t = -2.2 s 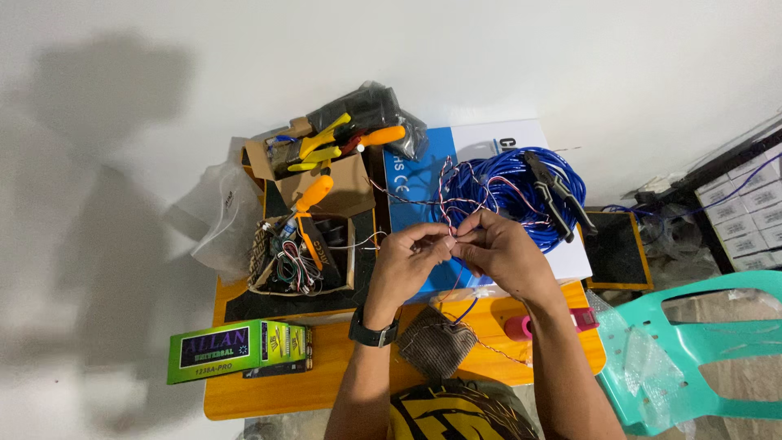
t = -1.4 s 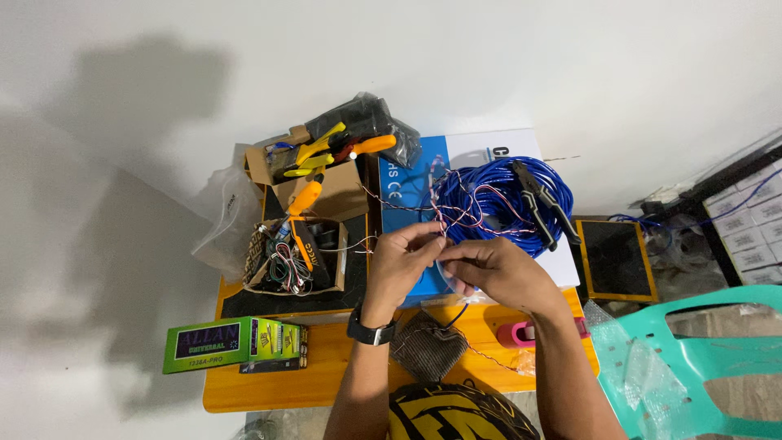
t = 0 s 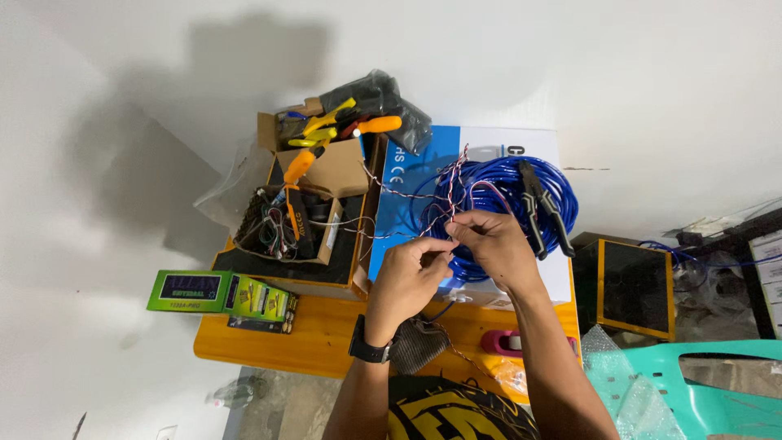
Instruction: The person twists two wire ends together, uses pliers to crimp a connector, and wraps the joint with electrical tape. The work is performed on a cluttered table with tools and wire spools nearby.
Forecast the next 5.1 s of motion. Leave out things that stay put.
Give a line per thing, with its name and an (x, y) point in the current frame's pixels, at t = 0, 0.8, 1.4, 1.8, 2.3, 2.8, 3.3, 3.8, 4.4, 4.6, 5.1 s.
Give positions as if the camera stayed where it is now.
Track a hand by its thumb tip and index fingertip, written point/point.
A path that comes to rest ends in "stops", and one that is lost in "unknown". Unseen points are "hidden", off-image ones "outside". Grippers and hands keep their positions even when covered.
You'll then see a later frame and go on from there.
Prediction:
twisted red, white and black wires: (452, 210) (437, 213) (431, 202) (429, 208) (439, 213) (453, 207) (451, 203) (429, 207) stops
left hand: (450, 254)/(455, 243) (448, 235)/(451, 230) (439, 223)/(442, 220) (437, 241)/(440, 221) (437, 240)/(432, 225) (443, 246)/(430, 240) (421, 224)/(422, 224) (437, 234)/(439, 229) (435, 229)/(438, 223) (433, 232)/(437, 221) (436, 243)/(433, 214)
right hand: (451, 229)/(446, 228) (456, 239)/(456, 232) (448, 249)/(444, 243) (457, 229)/(452, 221) (443, 238)/(442, 237) (452, 224)/(451, 230) (455, 234)/(453, 208) (443, 239)/(445, 230) (445, 251)/(437, 246) (446, 249)/(435, 242) (438, 236)/(431, 237)

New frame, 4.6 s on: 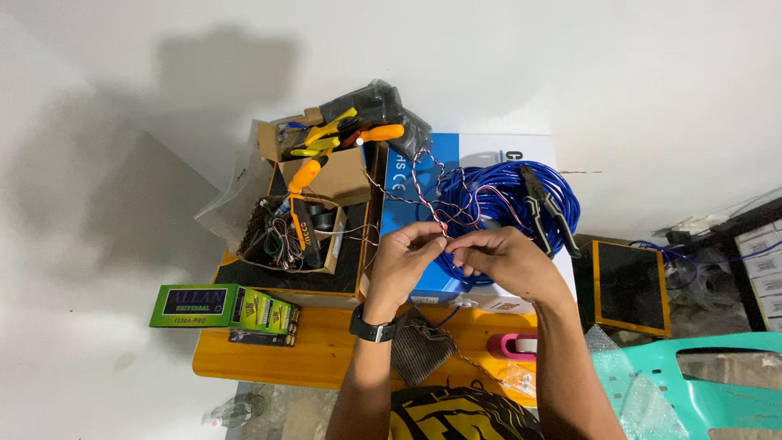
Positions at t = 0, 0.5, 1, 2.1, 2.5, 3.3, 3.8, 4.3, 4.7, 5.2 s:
twisted red, white and black wires: (434, 215) (439, 217) (447, 217) (442, 215) (441, 220) (440, 221) (440, 231) (440, 230) (438, 231) (446, 223)
left hand: (443, 241)/(445, 229) (447, 251)/(441, 223) (437, 244)/(432, 230) (449, 235)/(455, 234) (445, 238)/(455, 250) (440, 242)/(443, 244) (435, 241)/(426, 237) (436, 231)/(432, 224) (428, 228)/(430, 216) (444, 234)/(440, 224)
right hand: (458, 256)/(446, 250) (449, 244)/(441, 245) (450, 239)/(451, 243) (453, 247)/(458, 230) (459, 256)/(455, 249) (463, 243)/(454, 239) (453, 228)/(448, 222) (450, 226)/(444, 216) (445, 238)/(440, 233) (454, 231)/(446, 232)

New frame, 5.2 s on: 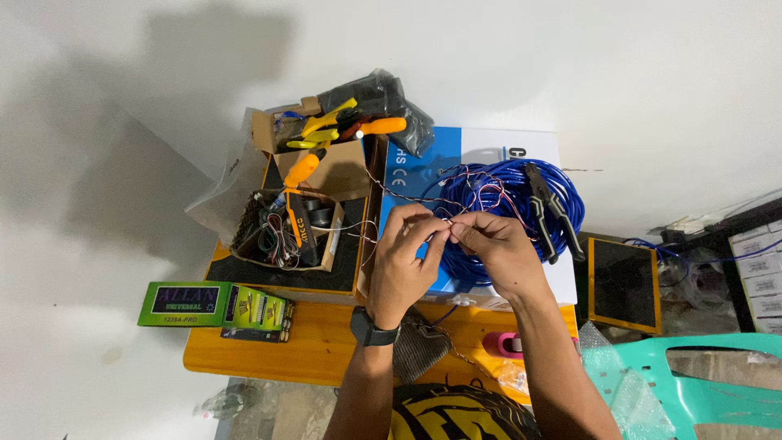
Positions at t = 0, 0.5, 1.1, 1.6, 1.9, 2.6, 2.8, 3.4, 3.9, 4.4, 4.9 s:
twisted red, white and black wires: (450, 220) (441, 229) (440, 227) (435, 227) (434, 226) (434, 230) (432, 231) (432, 234) (437, 232) (449, 217) (446, 219)
left hand: (448, 232)/(445, 221) (436, 226)/(434, 222) (428, 225)/(428, 225) (425, 225)/(427, 227) (423, 226)/(427, 226) (415, 231)/(423, 228) (408, 232)/(418, 229) (410, 226)/(420, 230) (417, 223)/(423, 225) (438, 224)/(446, 214) (445, 220)/(452, 219)
right hand: (458, 228)/(448, 229) (448, 237)/(449, 235) (444, 239)/(444, 222) (440, 236)/(445, 226) (438, 236)/(442, 224) (434, 240)/(441, 224) (440, 235)/(437, 223) (444, 239)/(443, 232) (451, 236)/(451, 232) (460, 227)/(463, 221) (449, 238)/(452, 234)

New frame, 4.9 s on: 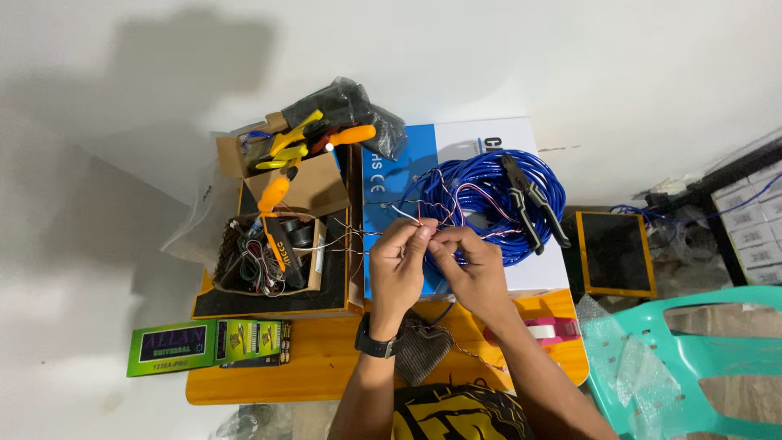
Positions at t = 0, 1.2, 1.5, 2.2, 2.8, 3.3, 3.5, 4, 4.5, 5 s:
twisted red, white and black wires: (428, 226) (431, 228) (428, 230) (417, 232) (404, 230) (386, 235) stops
black and grey pliers: (530, 200) (522, 193) (524, 193) (467, 213) (439, 231) (422, 240) (421, 241) (432, 237) (421, 245) (420, 245)
left hand: (426, 229)/(433, 226) (423, 228)/(431, 230) (422, 234)/(428, 232) (412, 219)/(417, 215) (397, 221)/(403, 219) (372, 221)/(383, 213) (379, 223)/(379, 210) (378, 219)/(380, 214) (377, 222)/(368, 208) (381, 223)/(379, 212)
right hand: (433, 245)/(436, 241) (508, 226)/(535, 202) (518, 219)/(533, 200) (462, 240)/(477, 182) (451, 271)/(439, 228) (447, 276)/(416, 252) (443, 277)/(415, 254) (451, 271)/(423, 252) (444, 278)/(413, 258) (443, 276)/(425, 264)

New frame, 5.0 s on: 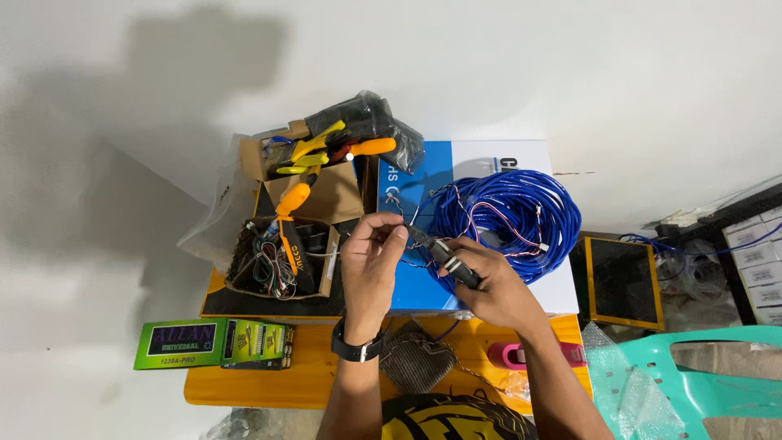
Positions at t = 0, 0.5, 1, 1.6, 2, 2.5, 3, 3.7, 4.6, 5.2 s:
twisted red, white and black wires: (409, 242) (410, 244) (413, 243) (419, 242) (432, 243) stops
black and grey pliers: (442, 255) (442, 256) (441, 260) (459, 240) (461, 245) (457, 246) stops
left hand: (404, 232)/(403, 221) (404, 234)/(403, 231) (404, 236)/(395, 231) (410, 235)/(415, 234) (431, 241)/(426, 236) (438, 239)/(429, 231) (440, 240)/(430, 234) (443, 246)/(440, 242) (461, 252)/(431, 258) (461, 252)/(430, 263)
right hand: (460, 289)/(443, 275) (432, 283)/(439, 256) (430, 274)/(438, 264) (449, 272)/(440, 255) (449, 283)/(445, 272) (446, 286)/(440, 273) (452, 282)/(448, 273) (458, 284)/(457, 276) (453, 292)/(460, 283) (454, 295)/(456, 283)

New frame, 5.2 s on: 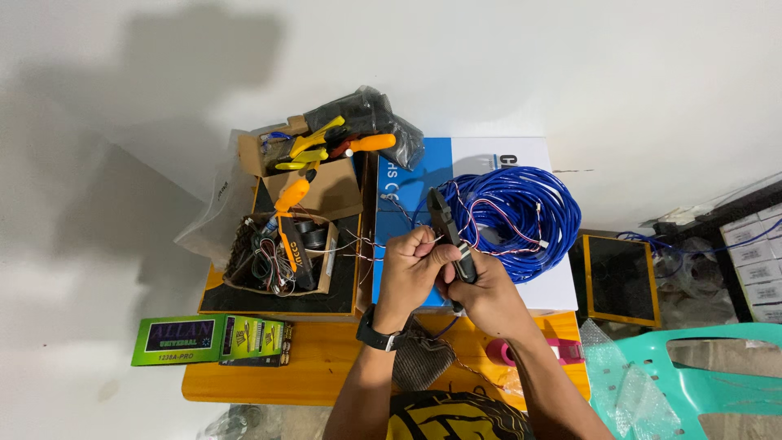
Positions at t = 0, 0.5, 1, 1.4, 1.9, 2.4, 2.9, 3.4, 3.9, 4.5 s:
twisted red, white and black wires: (433, 241) (433, 243) (434, 248) (433, 237) (426, 232) (446, 239) (454, 243) (449, 254) (448, 231) (445, 231)
black and grey pliers: (451, 238) (453, 238) (452, 243) (461, 237) (475, 238) (501, 219) (501, 218) (483, 226) (473, 241) (465, 244)
left hand: (458, 250)/(427, 261) (460, 252)/(435, 265) (460, 253)/(421, 266) (452, 245)/(419, 266) (439, 237)/(430, 259) (441, 240)/(443, 244) (453, 249)/(449, 246) (453, 257)/(448, 253) (445, 231)/(442, 227) (444, 229)/(440, 224)
right hand: (450, 293)/(453, 281) (453, 295)/(458, 281) (455, 299)/(459, 285) (456, 291)/(457, 276) (472, 285)/(460, 264) (467, 248)/(463, 231) (468, 246)/(469, 228) (470, 254)/(467, 249) (465, 284)/(451, 261) (453, 288)/(440, 268)

